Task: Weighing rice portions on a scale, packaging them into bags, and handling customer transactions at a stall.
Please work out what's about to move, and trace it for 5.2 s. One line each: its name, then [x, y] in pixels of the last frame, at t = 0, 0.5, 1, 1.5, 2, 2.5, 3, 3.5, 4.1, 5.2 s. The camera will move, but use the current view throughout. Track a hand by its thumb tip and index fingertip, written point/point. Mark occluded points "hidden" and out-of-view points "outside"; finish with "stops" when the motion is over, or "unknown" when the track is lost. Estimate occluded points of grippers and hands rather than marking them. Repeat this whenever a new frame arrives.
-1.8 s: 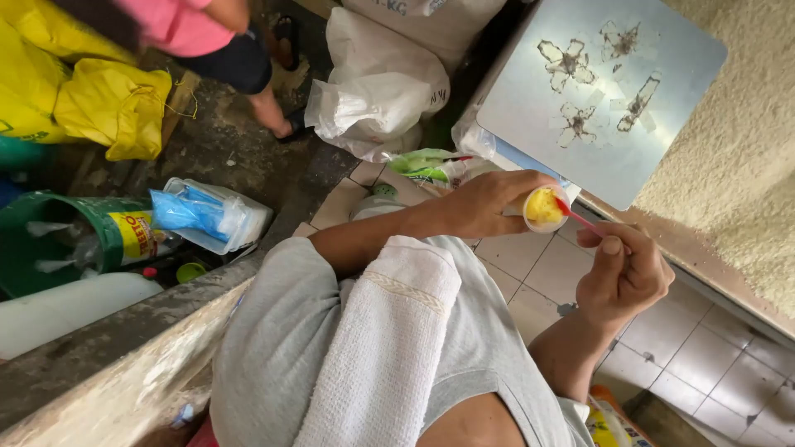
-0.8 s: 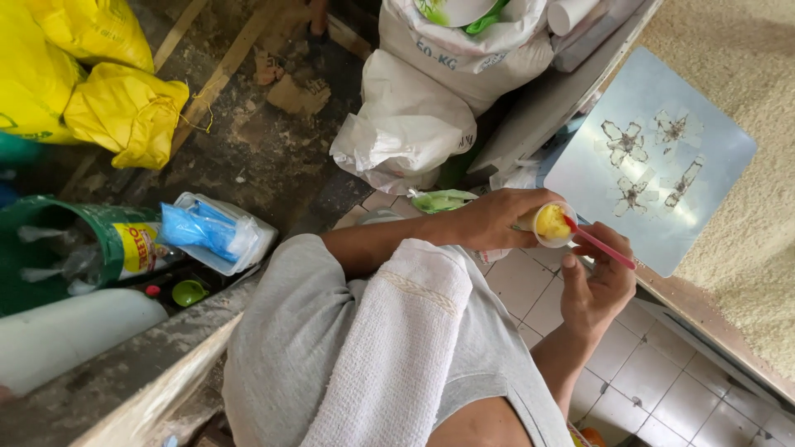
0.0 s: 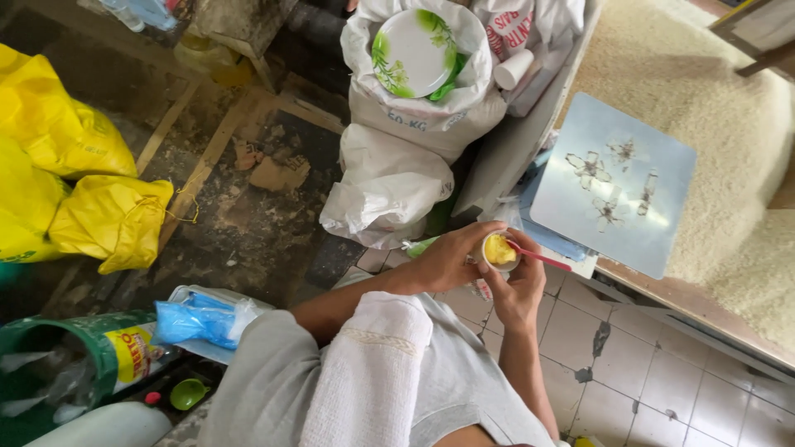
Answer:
small clear cup of yellow dessert: [499, 250] [500, 286] [457, 250] [369, 191] [362, 186] [368, 196] [476, 272] [597, 390] outside outside
pink plastic spoon: [537, 256] [537, 292] [492, 258] [401, 199] [392, 192] [399, 202] [509, 290] [619, 411] outside outside
left hand: [494, 272]/[505, 225] [491, 301]/[499, 265] [446, 265]/[461, 230] [362, 209]/[370, 173] [355, 206]/[363, 168] [359, 214]/[369, 177] [466, 295]/[484, 255] [588, 410]/[613, 376] outside outside
right hand: [476, 263]/[512, 229] [480, 296]/[514, 266] [434, 260]/[476, 229] [344, 203]/[385, 173] [339, 196]/[377, 169] [343, 205]/[385, 178] [450, 285]/[503, 263] [587, 433]/[633, 430] outside outside

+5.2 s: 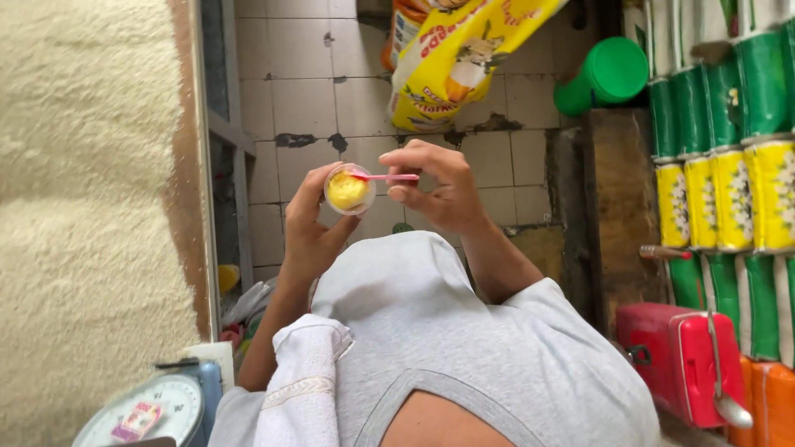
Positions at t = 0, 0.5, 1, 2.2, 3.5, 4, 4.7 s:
small clear cup of yellow dessert: [349, 190] [382, 174] [371, 183] [294, 230] [391, 153] [416, 133] [244, 95]
pink plastic spoon: [385, 176] [426, 159] [429, 166] [316, 163] [438, 102] [463, 91] [313, 55]
left hand: [362, 205]/[341, 165] [391, 193]/[379, 146] [387, 202]/[369, 163] [320, 236]/[278, 217] [412, 166]/[384, 134] [435, 149]/[409, 114] [258, 111]/[240, 73]
right hand: [391, 193]/[380, 160] [424, 159]/[409, 157] [433, 163]/[430, 162] [321, 145]/[320, 148] [460, 81]/[448, 87] [487, 71]/[474, 75] [329, 38]/[329, 44]

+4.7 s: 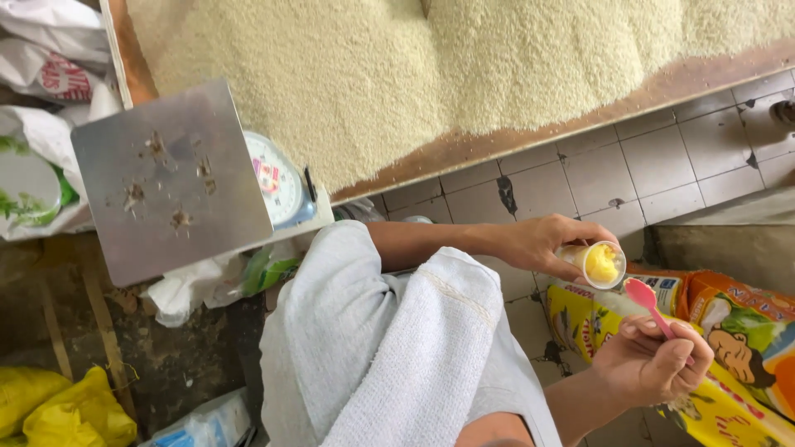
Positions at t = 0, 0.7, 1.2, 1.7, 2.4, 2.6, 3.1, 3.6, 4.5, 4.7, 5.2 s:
small clear cup of yellow dessert: [599, 263] [574, 201] [592, 209] [587, 194] [572, 166] [569, 166] [575, 157] [566, 153] [558, 156] stops
pink plastic spoon: [657, 318] [609, 269] [617, 267] [625, 245] [584, 217] [578, 210] [575, 207] [586, 198] [576, 198] [573, 198] [581, 190]
left hand: [588, 282]/[618, 255] [559, 217]/[593, 194] [572, 223]/[613, 201] [564, 207]/[610, 186] [554, 170]/[594, 173] [556, 169]/[594, 172] [559, 161]/[603, 158] [553, 153]/[585, 160] [545, 153]/[583, 156] [540, 152]/[578, 153] [536, 156]/[574, 157]
right hand: [687, 345]/[673, 331] [633, 289]/[642, 286] [623, 292]/[626, 282] [639, 275]/[635, 270] [602, 242]/[593, 234] [597, 230]/[586, 222] [592, 226]/[590, 215] [598, 209]/[590, 206] [580, 206]/[595, 194] [578, 202]/[588, 197] [589, 204]/[585, 194]

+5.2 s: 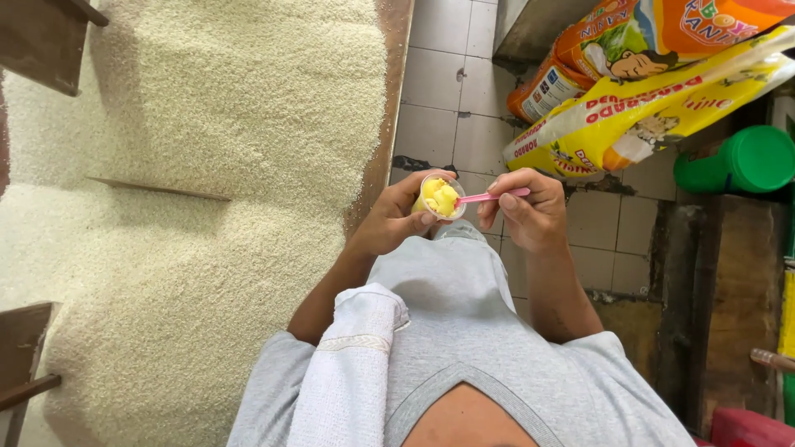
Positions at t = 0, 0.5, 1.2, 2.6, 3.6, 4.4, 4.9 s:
small clear cup of yellow dessert: [440, 197] [437, 198] [437, 211] [438, 193] [411, 181] [460, 191] [482, 207]
pink plastic spoon: [486, 196] [491, 195] [494, 204] [488, 189] [459, 180] [519, 194] [550, 205]
left hand: [433, 216]/[447, 177] [430, 218]/[446, 174] [428, 229]/[445, 186] [431, 209]/[446, 170] [394, 200]/[425, 160] [446, 208]/[475, 174] [467, 220]/[491, 185]
right hand: [503, 199]/[491, 194] [503, 194]/[488, 193] [510, 202]/[490, 204] [504, 188]/[483, 187] [507, 204]/[493, 178] [537, 204]/[518, 174] [573, 212]/[547, 203]

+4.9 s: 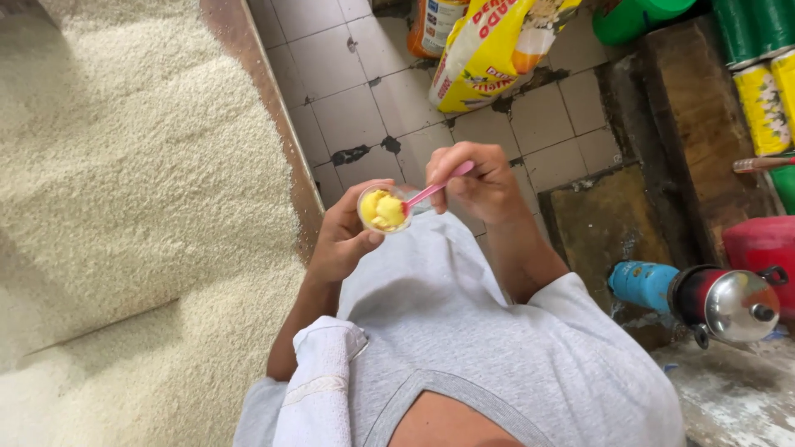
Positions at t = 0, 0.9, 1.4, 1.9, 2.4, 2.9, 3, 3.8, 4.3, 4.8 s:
small clear cup of yellow dessert: [384, 211] [417, 255] [394, 244] [375, 229] [397, 203] [400, 170] [401, 155] outside outside outside
pink plastic spoon: [434, 187] outside hidden [441, 235] [413, 196] [436, 139] [430, 119] outside outside outside
left hand: [374, 232]/[383, 184] [405, 279]/[425, 226] [384, 266]/[397, 211] [386, 250]/[375, 198] [411, 222]/[395, 179] [413, 197]/[396, 154] [413, 184]/[392, 142] outside outside outside
right hand: [455, 186]/[432, 184] outside [704, 339]/[631, 358] [463, 209]/[443, 208] [421, 185]/[412, 193] [423, 150]/[403, 147] [433, 141]/[415, 127] outside outside outside

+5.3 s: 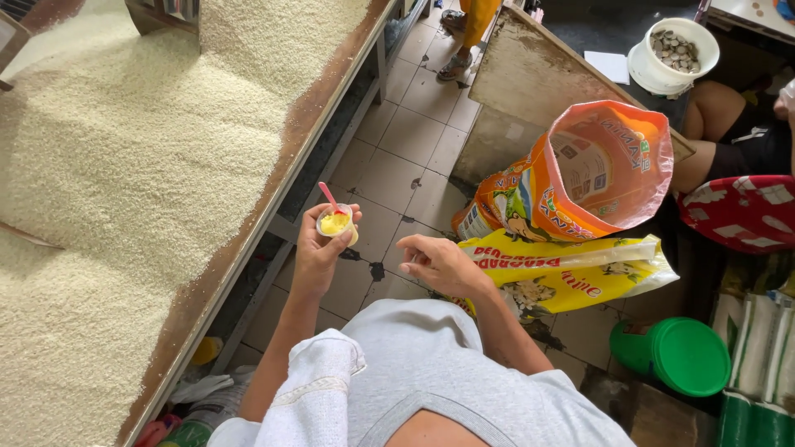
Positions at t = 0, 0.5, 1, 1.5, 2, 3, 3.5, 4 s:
small clear cup of yellow dessert: [335, 223] [354, 231] [201, 264] outside outside outside hidden hidden
pink plastic spoon: [330, 197] [354, 208] [179, 246] hidden hidden outside hidden hidden
left hand: [352, 233]/[334, 207] [371, 242]/[355, 215] [230, 258]/[196, 253] outside outside [275, 330]/[270, 326] [305, 334]/[300, 344] [306, 286]/[298, 289]
right hand: [404, 265]/[396, 248] [410, 270]/[401, 250] [399, 269]/[392, 249] [300, 299]/[288, 280] [196, 383]/[180, 362] [245, 327]/[232, 303] [347, 278]/[342, 255] [353, 246]/[352, 224]

